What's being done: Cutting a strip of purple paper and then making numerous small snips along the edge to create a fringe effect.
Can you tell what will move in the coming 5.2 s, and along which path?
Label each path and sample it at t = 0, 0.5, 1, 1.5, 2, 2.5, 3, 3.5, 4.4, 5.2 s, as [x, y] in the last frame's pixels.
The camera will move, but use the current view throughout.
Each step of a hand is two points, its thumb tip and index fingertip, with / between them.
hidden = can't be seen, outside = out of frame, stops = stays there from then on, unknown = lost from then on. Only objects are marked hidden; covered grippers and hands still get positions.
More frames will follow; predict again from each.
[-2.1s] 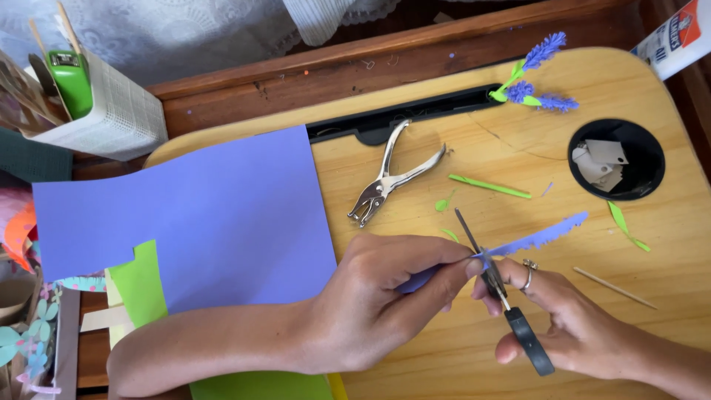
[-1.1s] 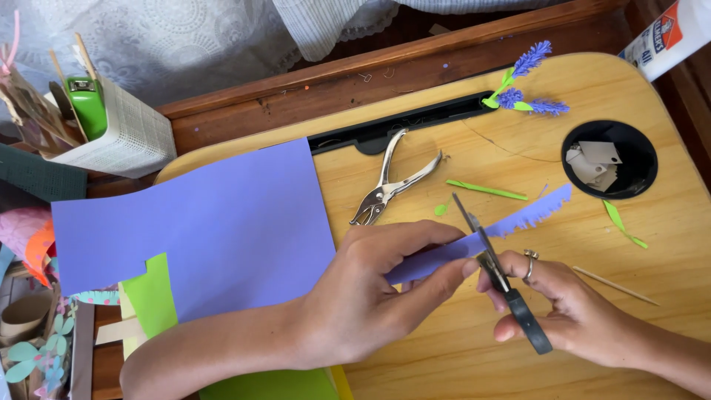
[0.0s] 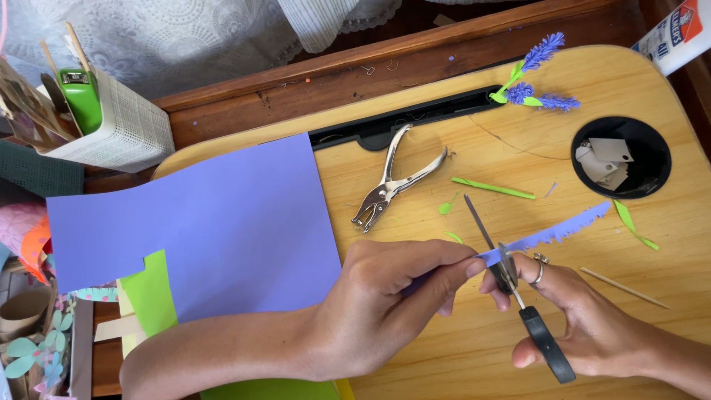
right hand: [507, 357]/[484, 291] [496, 344]/[492, 300] [499, 355]/[486, 297] [507, 363]/[485, 299] [496, 346]/[491, 299] [497, 351]/[488, 299] [496, 349]/[487, 297] [494, 347]/[487, 298] [506, 361]/[483, 299] [498, 352]/[483, 296]

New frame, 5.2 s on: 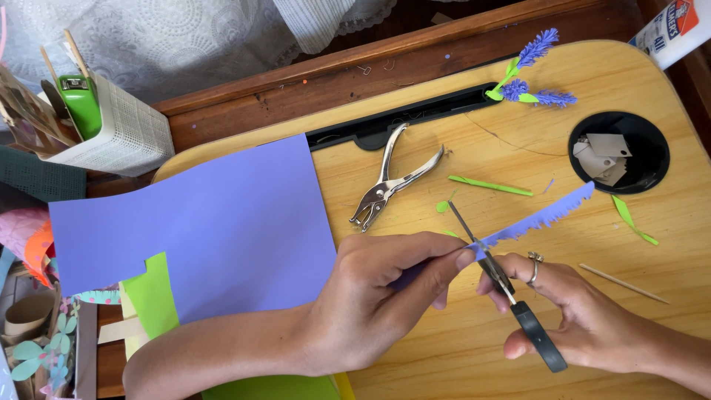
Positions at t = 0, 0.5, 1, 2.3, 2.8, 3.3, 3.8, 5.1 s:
left hand: [461, 259]/[472, 269] [459, 261]/[473, 267] [460, 263]/[471, 270] [467, 263]/[475, 274] [466, 266]/[477, 276] [464, 267]/[476, 277] [466, 266]/[475, 280] [466, 269]/[479, 286]

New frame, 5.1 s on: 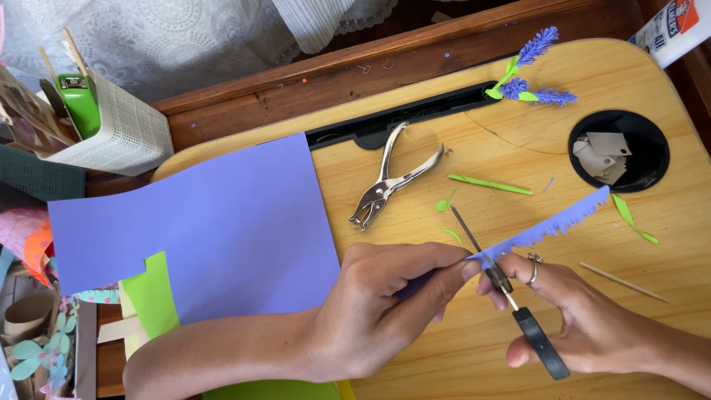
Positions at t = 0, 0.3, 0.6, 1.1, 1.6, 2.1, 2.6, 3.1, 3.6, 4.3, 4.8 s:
left hand: [466, 268]/[478, 285] [468, 269]/[480, 283] [465, 270]/[476, 279] [465, 270]/[478, 283] [465, 268]/[477, 281] [464, 266]/[477, 280] [466, 271]/[474, 282] [465, 268]/[472, 278] [463, 263]/[470, 270] stops
right hand: [500, 359]/[481, 291] [496, 351]/[479, 291] [497, 350]/[477, 284] [502, 368]/[476, 290] [495, 349]/[478, 284] [498, 362]/[477, 292] [503, 358]/[476, 283] [498, 357]/[469, 273] [493, 340]/[484, 290] [493, 342]/[481, 288] [495, 347]/[480, 291]

